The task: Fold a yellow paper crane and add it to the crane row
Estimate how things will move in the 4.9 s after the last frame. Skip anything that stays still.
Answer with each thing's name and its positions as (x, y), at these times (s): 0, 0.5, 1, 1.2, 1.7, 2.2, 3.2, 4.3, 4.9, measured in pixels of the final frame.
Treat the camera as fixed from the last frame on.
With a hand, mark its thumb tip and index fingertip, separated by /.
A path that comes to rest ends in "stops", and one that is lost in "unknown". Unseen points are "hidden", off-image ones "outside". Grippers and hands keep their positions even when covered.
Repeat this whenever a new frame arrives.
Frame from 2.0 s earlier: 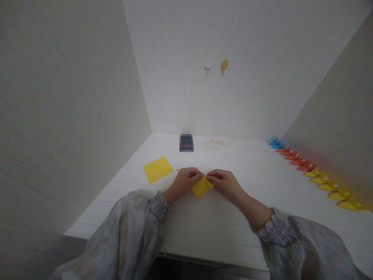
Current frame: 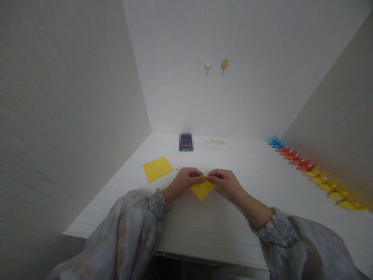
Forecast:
folded yellow origami paper: (202, 189) (202, 187) (202, 183) (203, 181) (202, 177) (202, 178) (201, 188) stops
left hand: (206, 178)/(205, 179) (204, 176)/(203, 177) (205, 174)/(203, 175) (203, 172)/(202, 172) (201, 170)/(200, 171) (202, 170)/(201, 171) (206, 176)/(205, 176) stops
right hand: (207, 177)/(208, 179) (208, 176)/(207, 179) (213, 171)/(214, 175) (217, 167)/(216, 171) (218, 170)/(214, 166) (218, 169)/(214, 167) (209, 176)/(209, 178) (215, 170)/(213, 173) (209, 174)/(208, 178)

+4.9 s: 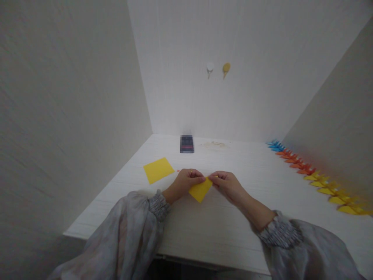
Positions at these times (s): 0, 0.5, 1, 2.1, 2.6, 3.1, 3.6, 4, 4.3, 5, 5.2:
folded yellow origami paper: (200, 191) (200, 187) (201, 187) (201, 191) (204, 191) (205, 190) (204, 190) (204, 186) (203, 179) (207, 178) (205, 172)
left hand: (206, 179)/(205, 180) (207, 177)/(207, 179) (207, 179)/(208, 179) (207, 181)/(207, 182) (208, 180)/(206, 183) (208, 181)/(207, 183) (206, 180)/(206, 182) (204, 178)/(204, 180) (203, 172)/(203, 174) (204, 172)/(204, 173) (201, 169)/(201, 169)
right hand: (210, 177)/(209, 180) (212, 178)/(209, 173) (216, 176)/(212, 173) (209, 178)/(209, 182) (211, 177)/(212, 182) (209, 178)/(210, 181) (214, 176)/(214, 180) (221, 170)/(221, 174) (210, 176)/(210, 179) (209, 177)/(207, 175) (205, 184)/(203, 170)

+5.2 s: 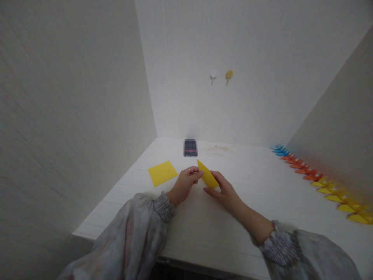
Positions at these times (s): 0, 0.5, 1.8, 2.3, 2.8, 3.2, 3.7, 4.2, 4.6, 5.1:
folded yellow origami paper: (207, 176) (212, 185) (207, 188) (205, 186) (204, 186) (205, 188) (205, 189) stops
left hand: (204, 173)/(204, 173) (207, 180)/(205, 173) (207, 178)/(202, 170) (204, 175)/(200, 168) (204, 174)/(200, 167) (207, 178)/(203, 170) (207, 179)/(202, 172) (208, 180)/(203, 171) (208, 181)/(202, 171) (206, 180)/(196, 171)
right hand: (207, 187)/(206, 174) (217, 182)/(210, 176) (215, 185)/(208, 183) (216, 185)/(205, 182) (215, 187)/(205, 181) (209, 182)/(208, 185) (209, 183)/(208, 184) (209, 183)/(209, 184) (208, 184)/(208, 187) (208, 184)/(210, 190)

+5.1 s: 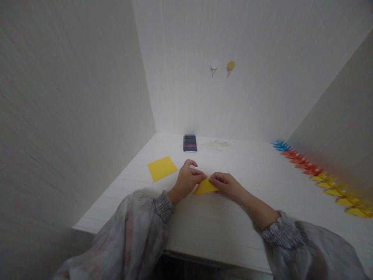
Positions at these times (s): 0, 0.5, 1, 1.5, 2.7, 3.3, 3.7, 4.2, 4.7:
folded yellow origami paper: (205, 187) (204, 184) (207, 181) (204, 184) (206, 188) (206, 186) (208, 185) (208, 176) (211, 175)
left hand: (207, 175)/(196, 167) (206, 174)/(193, 166) (208, 175)/(199, 164) (211, 178)/(204, 166) (212, 181)/(205, 172) (209, 177)/(204, 170) (208, 176)/(204, 169) (205, 169)/(202, 165) (206, 170)/(201, 164)
right hand: (209, 180)/(210, 185) (211, 181)/(212, 186) (215, 175)/(216, 177) (213, 175)/(212, 177) (211, 177)/(211, 181) (212, 175)/(215, 181) (213, 174)/(217, 180) (209, 178)/(211, 180) (213, 175)/(213, 179)

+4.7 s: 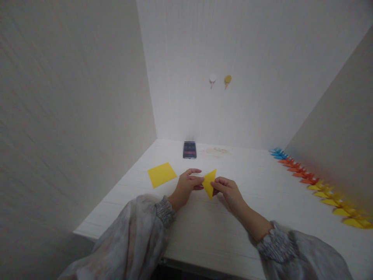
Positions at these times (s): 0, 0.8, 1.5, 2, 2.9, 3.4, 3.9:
folded yellow origami paper: (209, 183) (210, 183) (207, 179) (206, 177) (210, 188) (216, 186) (216, 189)
left hand: (205, 178)/(201, 172) (205, 178)/(200, 174) (210, 182)/(206, 182) (208, 182)/(205, 180) (209, 190)/(207, 181) (211, 185)/(209, 181) (208, 181)/(212, 184)
right hand: (211, 183)/(211, 187) (211, 182)/(213, 187) (206, 189)/(202, 184) (210, 185)/(205, 182) (212, 187)/(208, 177) (217, 187)/(210, 180) (217, 189)/(208, 185)

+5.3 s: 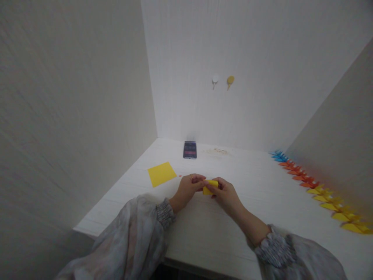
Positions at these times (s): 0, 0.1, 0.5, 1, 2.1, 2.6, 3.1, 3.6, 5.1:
folded yellow origami paper: (210, 187) (210, 188) (209, 188) (209, 189) (208, 191) (212, 198) (208, 190) (208, 188) (209, 186)
left hand: (208, 182)/(207, 180) (208, 183)/(207, 183) (207, 181)/(207, 183) (208, 183)/(208, 184) (206, 183)/(200, 179) (212, 193)/(203, 182) (208, 187)/(197, 178) (208, 186)/(197, 179) (207, 183)/(203, 177)

